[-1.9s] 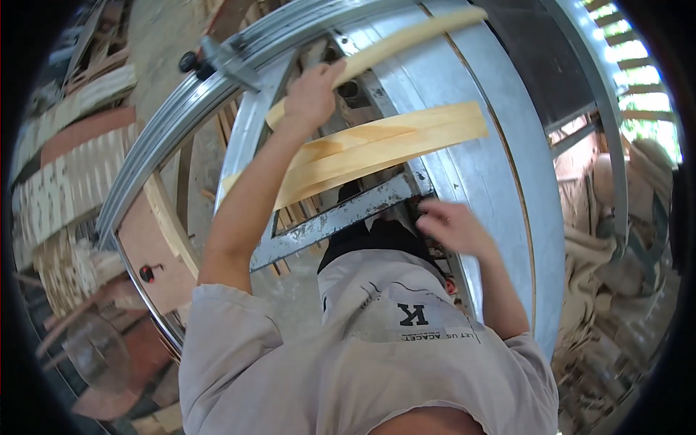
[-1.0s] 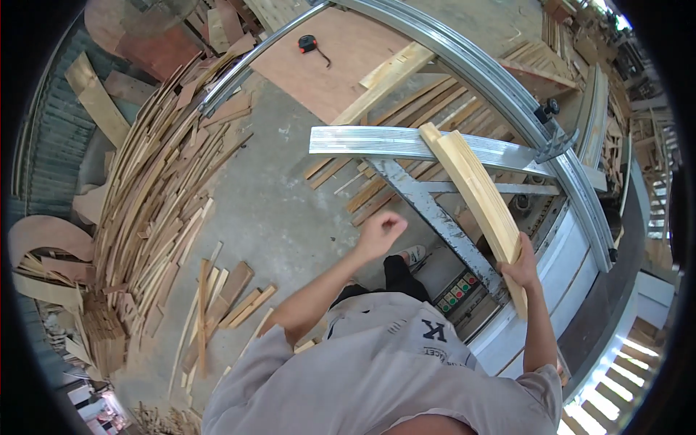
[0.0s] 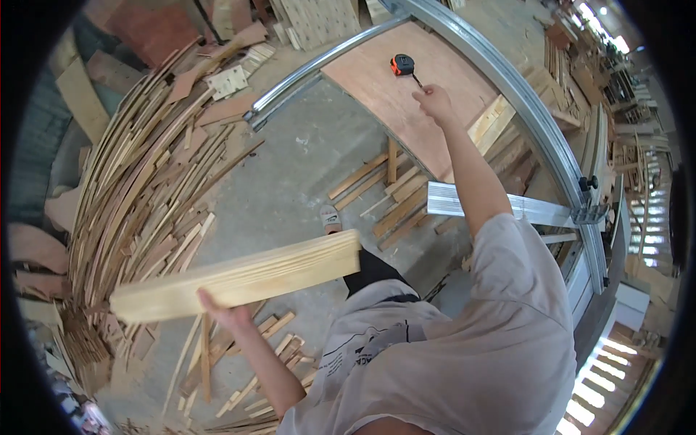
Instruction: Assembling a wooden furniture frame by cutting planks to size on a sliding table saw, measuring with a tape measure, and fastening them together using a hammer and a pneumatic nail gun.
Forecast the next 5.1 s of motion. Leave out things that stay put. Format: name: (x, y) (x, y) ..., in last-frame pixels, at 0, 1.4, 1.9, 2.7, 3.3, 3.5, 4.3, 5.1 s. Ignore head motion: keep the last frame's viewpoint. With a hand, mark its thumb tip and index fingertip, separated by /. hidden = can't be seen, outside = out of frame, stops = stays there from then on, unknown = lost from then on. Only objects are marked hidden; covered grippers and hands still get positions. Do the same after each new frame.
bundle of pale wooden planks: (239, 282) (167, 57) outside outside outside outside outside outside
orange and black tape measure: (402, 65) (332, 3) outside outside outside (544, 3) (557, 3) (557, 1)
left hand: (197, 289)/(204, 274) (144, 42)/(153, 43) outside outside outside outside outside outside
right hand: (412, 94)/(422, 89) (358, 14)/(338, 7) outside outside outside (551, 9)/(545, 5) (563, 7)/(557, 4) (560, 5)/(556, 3)

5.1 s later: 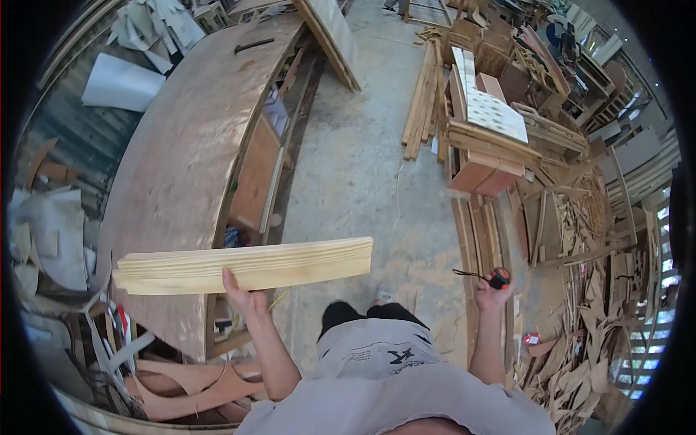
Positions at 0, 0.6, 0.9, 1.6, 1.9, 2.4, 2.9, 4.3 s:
bundle of pale wooden planks: (246, 268) (284, 46) (319, 5) outside outside outside outside outside
orange and black tape measure: (499, 278) (451, 92) (453, 72) (420, 19) (412, 21) outside outside outside
left hand: (222, 269)/(229, 253) (300, 48)/(293, 51) (329, 6)/(324, 9) outside outside outside outside outside
right hand: (516, 277)/(497, 272) (464, 91)/(448, 89) (464, 72)/(450, 70) (424, 17)/(419, 19) (412, 19)/(412, 22) outside outside outside

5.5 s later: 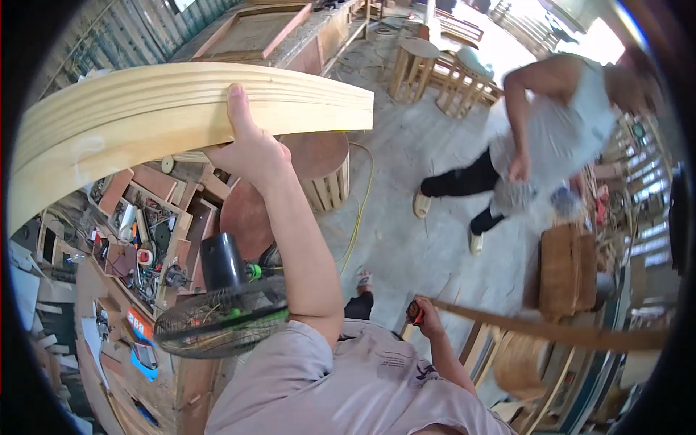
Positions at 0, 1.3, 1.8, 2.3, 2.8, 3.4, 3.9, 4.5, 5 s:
bundle of pale wooden planks: (201, 107) (271, 57) (230, 82) (216, 107) (218, 113) (221, 70) stops
pale wooden plank: hidden hidden hidden hidden hidden (248, 21) (286, 39) (283, 32) (291, 36)
orange and black tape measure: (415, 312) (395, 45) (322, 19) (263, 41) (235, 77) (240, 59) stops
left hand: (233, 86)/(213, 100) (259, 48)/(256, 57) (225, 73)/(222, 82) (216, 98)/(210, 109) (220, 108)/(214, 111) (251, 19)/(246, 22) (285, 32)/(280, 34) (281, 34)/(277, 37) (287, 36)/(282, 39)
right hand: (421, 299)/(417, 301) (395, 36)/(391, 42) (319, 13)/(316, 17) (258, 36)/(257, 43) (233, 69)/(236, 75) (269, 23)/(270, 27) (312, 16)/(313, 20) (293, 16)/(291, 17) (299, 21)/(294, 21)

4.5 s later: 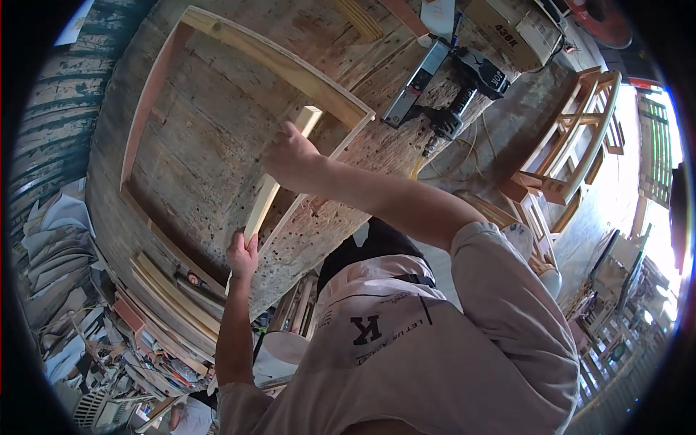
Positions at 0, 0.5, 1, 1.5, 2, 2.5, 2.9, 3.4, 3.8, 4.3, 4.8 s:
pale wooden plank: (264, 198) (285, 206) (285, 208) (287, 214) (302, 223) (308, 224) (305, 215) (287, 208) (282, 216) (282, 216) (282, 210)
wooden-handled hammer: (201, 291) (201, 291) (201, 291) (201, 291) (201, 291) (201, 291) (201, 291) (201, 291) (201, 291) (195, 290) (387, 145)
left hand: (256, 235)/(247, 232) (270, 236)/(259, 238) (278, 236)/(261, 235) (287, 228)/(272, 231) (291, 229)/(277, 231) (284, 228)/(281, 229) (288, 223)/(286, 222) (292, 219)/(280, 217) (216, 289)/(208, 291) (227, 302)/(228, 303) (295, 206)/(271, 200)
right hand: (291, 174)/(287, 165) (307, 196)/(298, 175) (305, 195)/(302, 175) (304, 185)/(318, 159) (339, 181)/(337, 151) (336, 184)/(339, 148) (339, 173)/(342, 142) (324, 168)/(330, 140) (318, 180)/(319, 164) (277, 282)/(281, 270) (379, 164)/(388, 155)

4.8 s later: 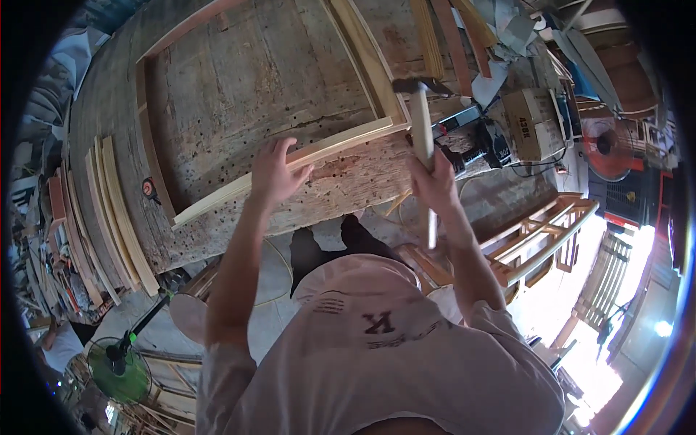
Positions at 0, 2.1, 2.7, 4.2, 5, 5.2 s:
pale wooden plank: (281, 166) (259, 172) (271, 171) (284, 173) (291, 168) (284, 171)
wooden-handled hammer: (423, 147) (179, 211) (180, 199) (208, 202) (421, 135) (431, 128)
left hand: (309, 161)/(292, 144) (250, 172)/(248, 156) (268, 164)/(261, 152) (261, 182)/(260, 172) (345, 154)/(326, 147) (344, 154)/(324, 147)
right hand: (408, 159)/(415, 158) (196, 209)/(198, 190) (196, 210)/(199, 192) (234, 218)/(240, 198) (432, 145)/(437, 134) (432, 145)/(438, 131)

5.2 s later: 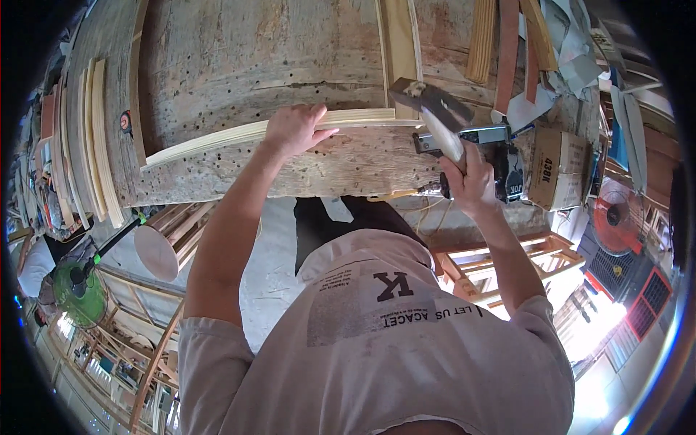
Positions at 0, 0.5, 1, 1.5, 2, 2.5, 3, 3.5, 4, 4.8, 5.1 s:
pale wooden plank: (269, 128) (271, 130) (275, 127) (242, 135) (240, 138) (251, 135) (270, 128) (264, 140) stops
wooden-handled hammer: (446, 139) (433, 139) (427, 58) (287, 39) (179, 122) (214, 61) stops
black pneumatic nail gun: (492, 163) (492, 163) (492, 163) (492, 163) (492, 163) (492, 163) (477, 166) (524, 182) (458, 181) (451, 163) (450, 163)
left hand: (335, 131)/(316, 117) (337, 131)/(318, 116) (341, 135)/(324, 119) (245, 149)/(229, 136) (254, 150)/(241, 135) (240, 142)/(230, 135) (340, 132)/(321, 112) (336, 146)/(317, 129) (335, 147)/(314, 133) (337, 152)/(320, 136) (335, 153)/(319, 138)
right hand: (440, 159)/(453, 145) (434, 160)/(448, 148) (441, 82)/(447, 79) (290, 48)/(303, 44) (182, 126)/(189, 114) (428, 44)/(439, 53) (481, 165)/(475, 167) (545, 184)/(528, 167) (500, 147)/(463, 152) (490, 130)/(456, 138) (490, 126)/(450, 138)

